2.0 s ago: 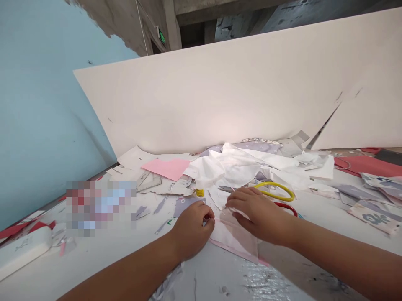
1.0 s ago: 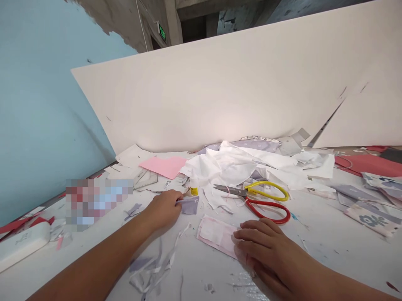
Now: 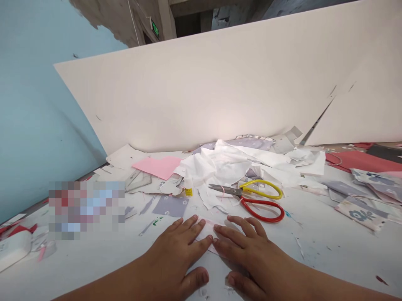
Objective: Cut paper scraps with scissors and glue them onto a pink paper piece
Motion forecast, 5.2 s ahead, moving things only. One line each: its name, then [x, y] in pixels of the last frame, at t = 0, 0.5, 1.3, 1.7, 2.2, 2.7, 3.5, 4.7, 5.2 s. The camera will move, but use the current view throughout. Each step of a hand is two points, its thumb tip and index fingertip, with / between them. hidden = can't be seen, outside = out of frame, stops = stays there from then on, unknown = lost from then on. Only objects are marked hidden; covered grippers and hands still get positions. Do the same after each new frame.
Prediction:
scissors with red and yellow handles: [248, 196] [248, 196] [248, 196] [248, 196] [248, 196] [248, 196] [248, 196] hidden [249, 208]
left hand: [208, 278]/[215, 238] [205, 271]/[206, 246] [201, 250]/[203, 245] [199, 249]/[201, 245] [198, 242]/[202, 238] [200, 242]/[204, 232] [199, 240]/[205, 231] [201, 263]/[211, 251] [200, 260]/[210, 249]
right hand: [233, 282]/[211, 243] [231, 289]/[212, 245] [228, 289]/[209, 244] [228, 293]/[212, 248] [225, 284]/[212, 239] [225, 280]/[213, 236] [230, 255]/[218, 219] unknown

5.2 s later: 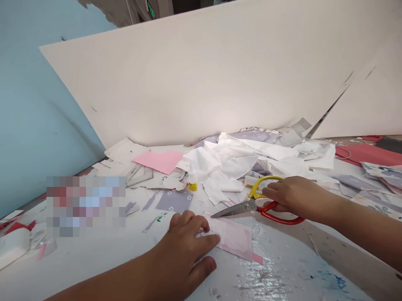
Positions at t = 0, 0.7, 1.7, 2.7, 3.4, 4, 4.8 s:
scissors with red and yellow handles: [258, 203] [246, 190] [230, 187] [233, 189] [235, 190] [235, 190] [228, 189]
left hand: [209, 259]/[220, 247] [208, 258]/[220, 248] [211, 262]/[220, 236] [223, 268]/[228, 236] [224, 283]/[225, 246] [222, 279]/[226, 245] [220, 278]/[227, 244]
right hand: [271, 199]/[275, 204] [255, 184]/[251, 187] [241, 181]/[238, 185] [243, 181]/[242, 186] [245, 182]/[241, 185] [246, 182]/[240, 184] [236, 182]/[232, 185]

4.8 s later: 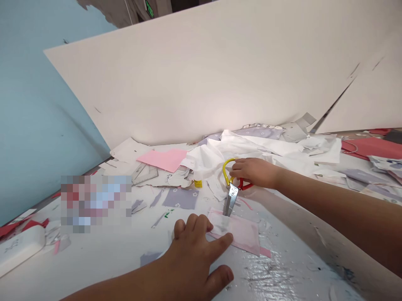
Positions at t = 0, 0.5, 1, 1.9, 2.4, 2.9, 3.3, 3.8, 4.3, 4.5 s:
scissors with red and yellow handles: [234, 185] [235, 186] [236, 185] [233, 187] [239, 184] [254, 167] [282, 167] [284, 173] stops
small translucent glue bottle with yellow label: [198, 179] [198, 179] [198, 179] [198, 179] [198, 179] [198, 179] [198, 179] [198, 179] [199, 181] [218, 183]
right hand: [241, 178]/[237, 181] [242, 178]/[240, 183] [243, 176]/[240, 182] [240, 179]/[236, 184] [247, 176]/[244, 181] [271, 164]/[268, 166] [287, 169]/[293, 169] [241, 178]/[238, 172] [198, 177]/[203, 178] [216, 175]/[211, 176]

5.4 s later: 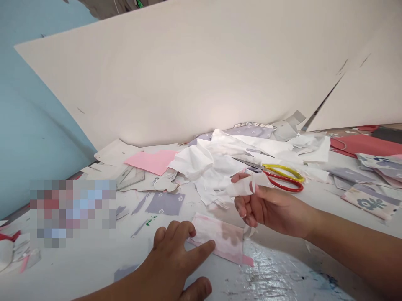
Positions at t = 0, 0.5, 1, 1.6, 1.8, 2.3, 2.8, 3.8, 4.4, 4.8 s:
small translucent glue bottle with yellow label: [244, 187] [231, 198] [229, 200] [229, 200] [230, 200] [230, 200] [230, 197] [226, 201] [227, 210] [232, 201]
right hand: [249, 188]/[233, 184] [225, 190]/[234, 198] [221, 194]/[232, 198] [225, 190]/[232, 198] [225, 190]/[230, 197] [224, 189]/[226, 194] [228, 184]/[229, 190] [222, 193]/[224, 185] [220, 215]/[230, 210] [225, 199]/[232, 195]

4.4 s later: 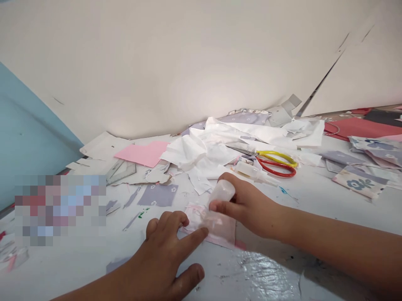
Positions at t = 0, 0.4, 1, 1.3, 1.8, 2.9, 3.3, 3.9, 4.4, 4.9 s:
small translucent glue bottle with yellow label: [218, 198] [223, 189] [219, 194] [220, 196] [220, 196] [221, 190] [220, 191] [219, 193] [222, 202] [229, 177]
left hand: [197, 263]/[206, 232] [199, 264]/[205, 233] [199, 263]/[205, 232] [194, 262]/[204, 233] [195, 261]/[204, 240] [199, 262]/[205, 225] [199, 260]/[204, 227] [196, 262]/[203, 228] [198, 263]/[204, 226] [194, 260]/[200, 221]
right hand: [210, 204]/[221, 198] [215, 187]/[223, 183] [212, 195]/[221, 192] [211, 200]/[223, 196] [212, 200]/[222, 196] [215, 181]/[220, 182] [215, 182]/[221, 186] [213, 186]/[222, 188] [211, 207]/[224, 197] [224, 175]/[235, 173]

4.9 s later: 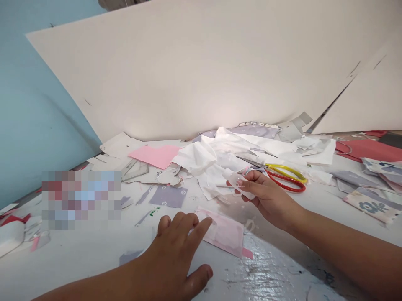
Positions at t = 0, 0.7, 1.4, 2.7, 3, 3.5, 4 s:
small translucent glue bottle with yellow label: [241, 185] [234, 195] [220, 206] [220, 209] [219, 213] [219, 214] [223, 213]
left hand: [203, 262]/[210, 224] [210, 270]/[214, 223] [208, 267]/[208, 220] [207, 267]/[214, 237] [207, 266]/[213, 238] [206, 268]/[211, 236] [203, 269]/[206, 243]
right hand: [236, 182]/[247, 182] [235, 189]/[232, 183] [222, 214]/[219, 210] [223, 216]/[221, 212] [224, 221]/[219, 218] [224, 221]/[222, 218] [226, 216]/[226, 212]

